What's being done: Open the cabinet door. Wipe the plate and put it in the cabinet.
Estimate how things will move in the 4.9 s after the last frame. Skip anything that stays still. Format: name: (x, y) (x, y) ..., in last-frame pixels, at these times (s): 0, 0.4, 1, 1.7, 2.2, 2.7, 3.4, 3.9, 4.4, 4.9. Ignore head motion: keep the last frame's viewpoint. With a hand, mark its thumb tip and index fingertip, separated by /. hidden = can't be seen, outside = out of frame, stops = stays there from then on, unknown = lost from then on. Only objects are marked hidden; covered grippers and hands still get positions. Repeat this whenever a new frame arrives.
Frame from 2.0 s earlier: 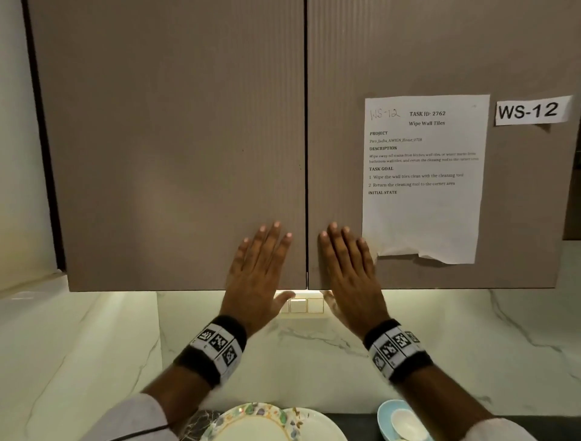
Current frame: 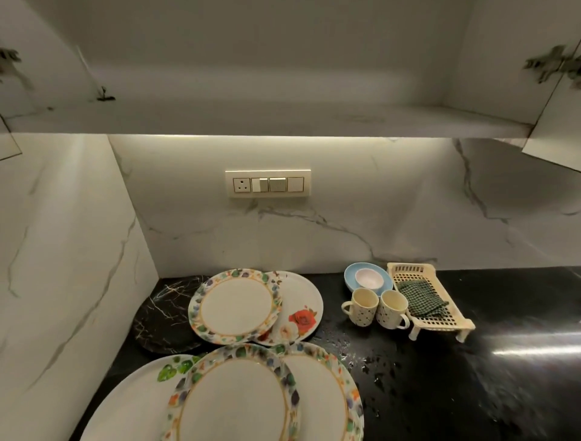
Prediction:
floral-rimmed plate: (232, 407) (232, 407) (232, 407) (239, 408) (266, 367) (264, 332) (274, 310) (259, 305) (245, 281) (239, 280)
green checkered cloth: (421, 297) (421, 297) (421, 297) (421, 297) (417, 292) (416, 277) (290, 263) (263, 256) (269, 267) (286, 272)

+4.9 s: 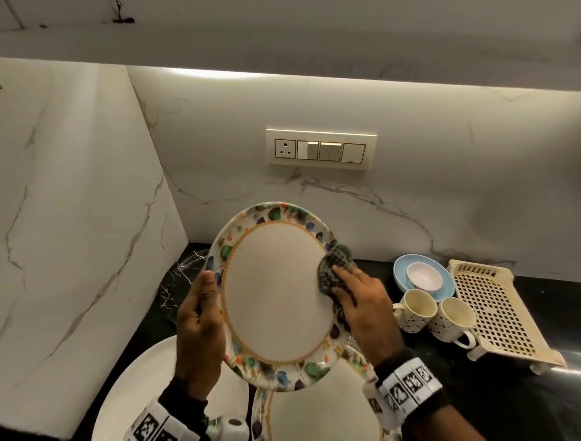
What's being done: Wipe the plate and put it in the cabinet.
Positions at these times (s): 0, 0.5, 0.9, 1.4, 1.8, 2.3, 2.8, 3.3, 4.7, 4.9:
floral-rimmed plate: (277, 296) (278, 279) (260, 298) (279, 294) (303, 291) (308, 288) (321, 306) (328, 297) (302, 300) (309, 295)
green checkered cloth: (336, 276) (238, 273) (291, 343) (287, 358) (368, 303) (422, 274) (317, 252) (304, 287) (367, 273) (342, 232)
left hand: (208, 281)/(225, 266) (210, 263)/(239, 256) (191, 272)/(211, 265) (209, 267)/(225, 261) (232, 253)/(243, 248) (217, 277)/(248, 268) (268, 283)/(289, 283) (263, 280)/(289, 273) (237, 267)/(260, 265) (267, 263)/(292, 267)
right hand: (336, 290)/(336, 267) (244, 300)/(234, 269) (307, 361)/(288, 347) (286, 390)/(274, 351) (354, 309)/(350, 286) (419, 280)/(426, 258) (310, 284)/(305, 246) (301, 320)/(294, 282) (361, 277)/(367, 252) (332, 247)/(338, 212)

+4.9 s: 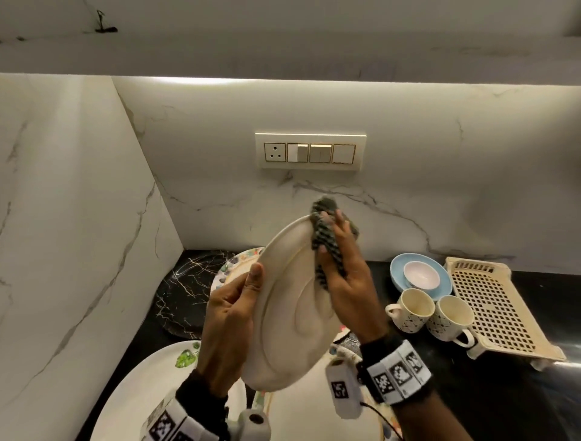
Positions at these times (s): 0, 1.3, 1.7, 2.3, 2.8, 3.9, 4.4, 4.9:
floral-rimmed plate: (295, 303) (282, 313) (254, 233) (195, 60) outside outside outside hidden
green checkered cloth: (329, 236) (350, 412) stops
left hand: (254, 270)/(281, 273) (209, 261)/(225, 264) unknown
right hand: (321, 250)/(327, 215) (342, 372)/(352, 317) unknown

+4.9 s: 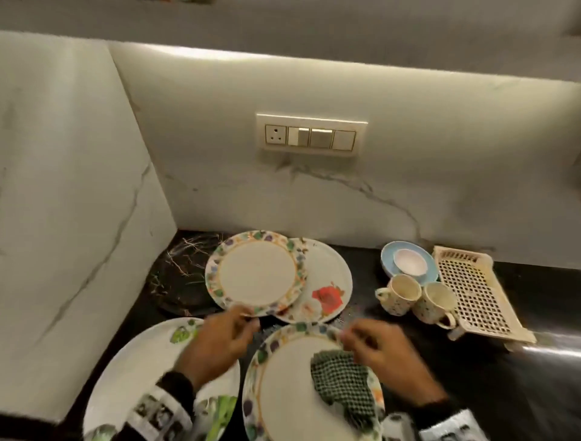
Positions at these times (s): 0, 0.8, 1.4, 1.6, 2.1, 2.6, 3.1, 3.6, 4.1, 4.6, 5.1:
floral-rimmed plate: (309, 393) (325, 404) (316, 390) (297, 382) (257, 393) (216, 380) (206, 373) (205, 387) (172, 369) (193, 350) (233, 336)
green checkered cloth: (343, 384) (341, 371) (329, 324) (303, 311) (289, 305) (279, 318) (295, 319) (310, 332) (202, 316) (265, 384) (275, 380)
left hand: (258, 315)/(256, 314) (268, 377)/(260, 391) (246, 342)/(272, 348) (232, 335)/(266, 351) (201, 342)/(236, 349) (159, 332)/(199, 329) (157, 322)/(188, 322) (164, 320)/(200, 322) (153, 304)/(209, 310) (170, 272)/(189, 300) (195, 283)/(207, 267)
right hand: (339, 326)/(343, 340) (347, 384)/(333, 366) (329, 337)/(326, 311) (287, 331)/(288, 299) (286, 321)/(288, 295) (282, 338)/(282, 303) (294, 338)/(293, 313) (312, 342)/(318, 305) (211, 329)/(201, 298) (291, 404)/(264, 390) (288, 411)/(273, 379)

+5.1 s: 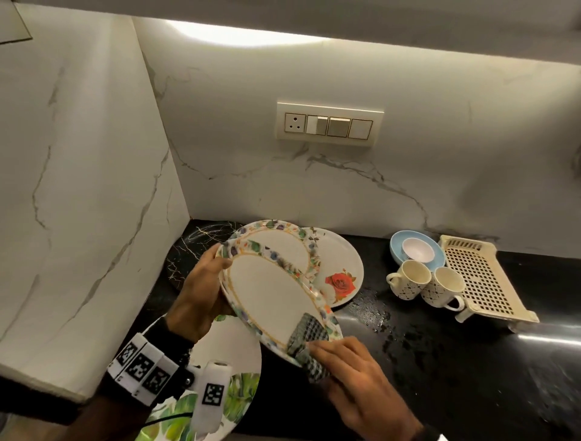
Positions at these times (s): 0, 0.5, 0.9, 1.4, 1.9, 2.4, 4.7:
floral-rimmed plate: (277, 300) (324, 267) (313, 281) (312, 292) (316, 285) (294, 266) hidden
green checkered cloth: (310, 346) (415, 303) (404, 256) (338, 244) (329, 274) (305, 317) hidden
left hand: (227, 259)/(235, 246) (249, 265)/(257, 261) (253, 265)/(271, 265) (252, 269)/(278, 270) (252, 259)/(277, 254) (222, 238)/(245, 234) unknown
right hand: (321, 374)/(307, 346) (426, 288)/(413, 267) (415, 251)/(415, 233) (337, 265)/(339, 230) (338, 299)/(331, 265) (313, 343)/(304, 307) unknown

